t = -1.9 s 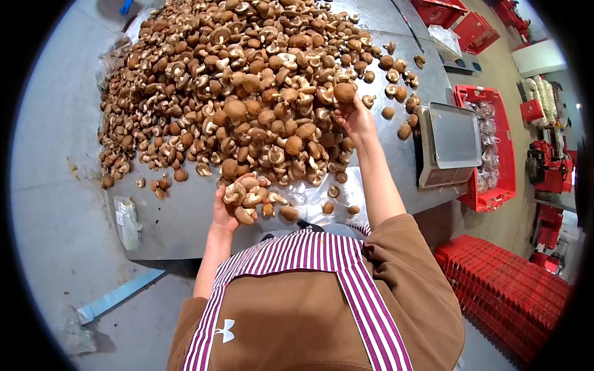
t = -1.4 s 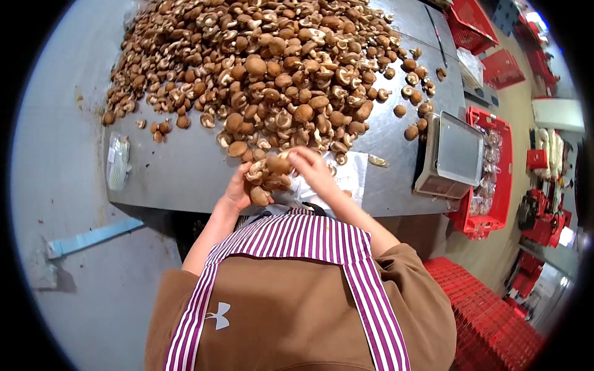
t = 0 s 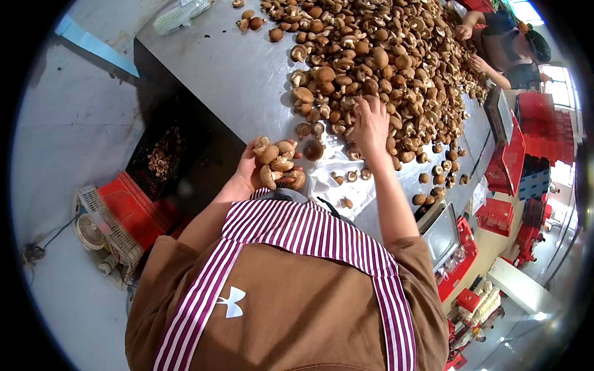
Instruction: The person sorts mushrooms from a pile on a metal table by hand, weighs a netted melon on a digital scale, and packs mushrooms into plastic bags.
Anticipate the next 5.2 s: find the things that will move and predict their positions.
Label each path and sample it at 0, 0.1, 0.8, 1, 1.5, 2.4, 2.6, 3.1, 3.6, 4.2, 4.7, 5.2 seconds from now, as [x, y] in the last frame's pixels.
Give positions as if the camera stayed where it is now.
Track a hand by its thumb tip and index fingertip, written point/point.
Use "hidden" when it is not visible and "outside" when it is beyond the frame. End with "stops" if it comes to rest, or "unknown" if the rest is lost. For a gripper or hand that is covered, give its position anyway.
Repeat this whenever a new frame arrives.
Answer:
handful of brown mushrooms: [278, 163] [276, 163] [276, 159] [248, 167] [199, 234] hidden hidden hidden hidden hidden hidden hidden
round brown mushroom: hidden hidden [359, 112] [302, 130] [229, 182] hidden hidden hidden hidden hidden hidden hidden
left hand: [256, 135]/[292, 143] [255, 134]/[291, 142] [257, 132]/[289, 138] [230, 147]/[252, 149] [181, 226]/[195, 222] [202, 258]/[199, 254] [205, 227]/[204, 224] [275, 136]/[271, 121] [351, 111]/[342, 88] [351, 118]/[349, 116] [355, 194]/[366, 188] [340, 178]/[349, 172]
right hand: [359, 114]/[357, 102] [373, 110]/[368, 100] [362, 114]/[352, 108] [315, 131]/[307, 128] [233, 171]/[231, 173] [214, 214]/[209, 203] [242, 184]/[237, 175] [338, 165]/[338, 158] [369, 143]/[376, 142] [402, 173]/[400, 170] [357, 191]/[366, 191] [383, 189]/[385, 189]

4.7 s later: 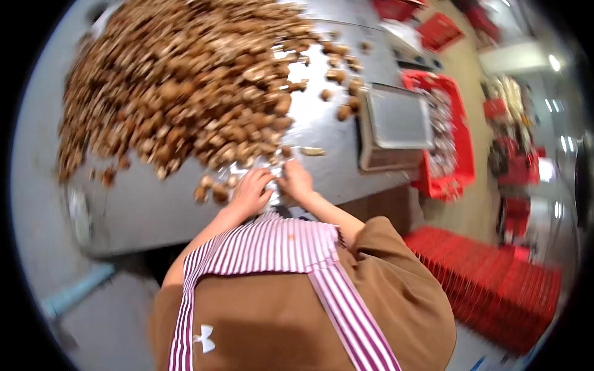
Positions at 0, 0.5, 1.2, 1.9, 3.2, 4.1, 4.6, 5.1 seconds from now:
clear plastic bag: [271, 188] [274, 186] [296, 108] [282, 156] [249, 218] [239, 219] [225, 220] [212, 239]
left hand: [270, 192]/[272, 177] [254, 189]/[253, 179] [263, 157]/[263, 152] [274, 154]/[270, 156] [219, 235]/[219, 235] [196, 204]/[182, 193] [158, 281]/[150, 276] [202, 239]/[202, 227]
right hand: [280, 179]/[287, 169] [288, 158]/[289, 156] [340, 114]/[340, 114] [312, 131]/[313, 123] [272, 195]/[267, 191] [264, 199]/[261, 203] [245, 201]/[247, 202] [218, 220]/[213, 220]

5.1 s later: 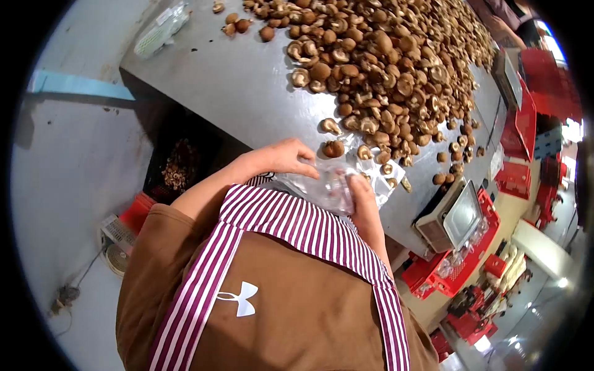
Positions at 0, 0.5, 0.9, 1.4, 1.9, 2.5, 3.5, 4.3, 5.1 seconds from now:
dark brown mushroom: [333, 148] [333, 148] [333, 148] [335, 141] [202, 141] hidden hidden hidden hidden
clear plastic bag: [322, 184] [310, 164] [311, 178] [314, 181] [302, 170] [297, 176] [326, 165] [304, 112] [359, 103]
left hand: [314, 176]/[315, 164] [285, 155]/[279, 155] [295, 146]/[291, 133] [335, 150]/[332, 131] [210, 146]/[197, 134] [277, 179]/[266, 176] [276, 154]/[268, 155] [259, 88]/[273, 89] [346, 61]/[338, 70]
right hand: [351, 177]/[339, 171] [348, 160]/[341, 154] [346, 181]/[341, 178] [339, 183]/[338, 180] [335, 172]/[333, 168] [320, 179]/[311, 183] [383, 159]/[375, 154] [353, 115]/[342, 112] [412, 111]/[397, 107]

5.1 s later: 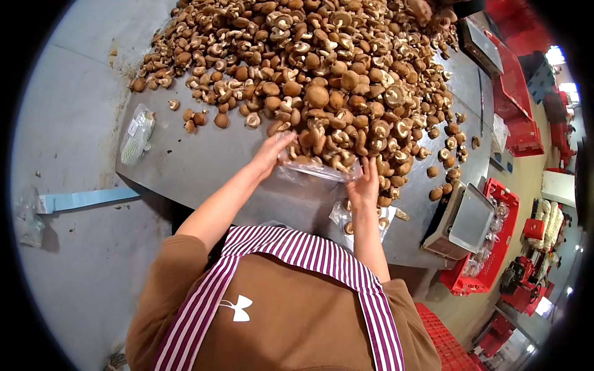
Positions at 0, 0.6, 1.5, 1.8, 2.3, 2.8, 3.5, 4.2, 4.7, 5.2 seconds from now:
clear plastic bag: [318, 167] [303, 162] [305, 184] [309, 189] [307, 189] [339, 192] [457, 153] [453, 147] stops
left hand: [291, 133]/[291, 139] [295, 115]/[293, 118] [273, 188]/[279, 173] [262, 199]/[272, 196] [263, 196]/[270, 198] [301, 225]/[310, 225] [467, 178]/[467, 172] [346, 217]/[346, 212] [350, 225]/[350, 215] [328, 211]/[327, 207]
right hand: [373, 156]/[361, 152] [335, 142]/[341, 135] [324, 208]/[324, 185] [355, 215]/[351, 196] [333, 200]/[357, 184] [407, 210]/[402, 203] [491, 183]/[493, 175] [372, 225]/[375, 219] [379, 238]/[382, 235] [366, 229]/[370, 224]

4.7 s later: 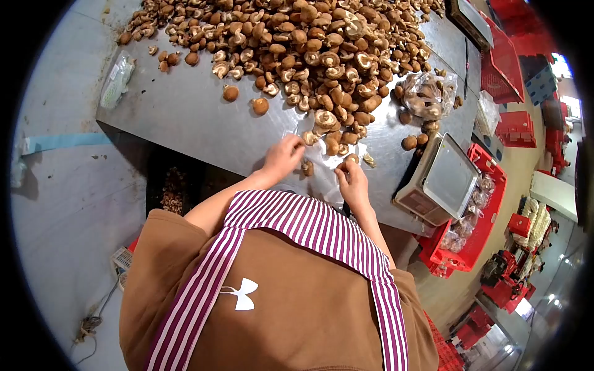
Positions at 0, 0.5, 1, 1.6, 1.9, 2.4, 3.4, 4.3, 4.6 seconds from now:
clear plastic bag: [322, 162] [314, 159] [316, 164] [335, 157] [336, 152] [327, 153] [273, 138] [261, 144] [249, 138]
left hand: [305, 155]/[305, 145] [284, 142]/[283, 138] [303, 170]/[306, 161] [317, 148]/[321, 139] [318, 127]/[322, 141] [316, 141]/[311, 145] [245, 142]/[237, 113] [203, 138]/[208, 136] [197, 133]/[211, 128]
right hand: [337, 171]/[341, 170] [326, 165]/[330, 160] [331, 163]/[334, 161] [363, 164]/[365, 164] [345, 164]/[349, 161] [336, 163]/[338, 160] [303, 123]/[300, 129] [316, 134]/[308, 123] [296, 135]/[285, 129]

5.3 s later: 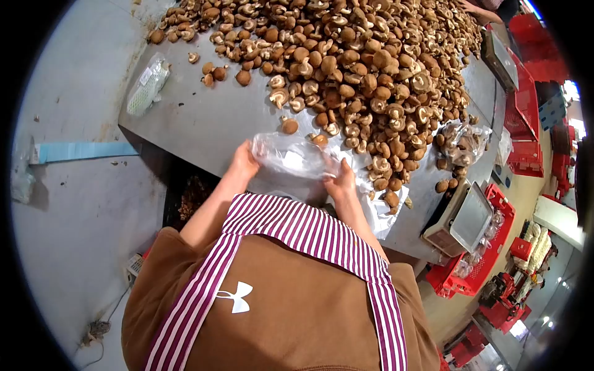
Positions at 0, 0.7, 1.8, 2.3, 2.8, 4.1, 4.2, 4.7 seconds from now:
clear plastic bag: [295, 156] [311, 118] [315, 110] [312, 146] [311, 156] stops
left hand: [248, 140]/[262, 137] [289, 65]/[286, 77] [315, 85]/[318, 82] [272, 142]/[285, 124] [264, 152]/[272, 133] [262, 152]/[264, 133] stops
right hand: [344, 158]/[331, 155] [363, 121]/[350, 119] [331, 103]/[338, 93] [346, 163]/[343, 138] [347, 167]/[346, 157] [323, 148]/[326, 148] [326, 149]/[327, 149] [272, 201]/[276, 195]

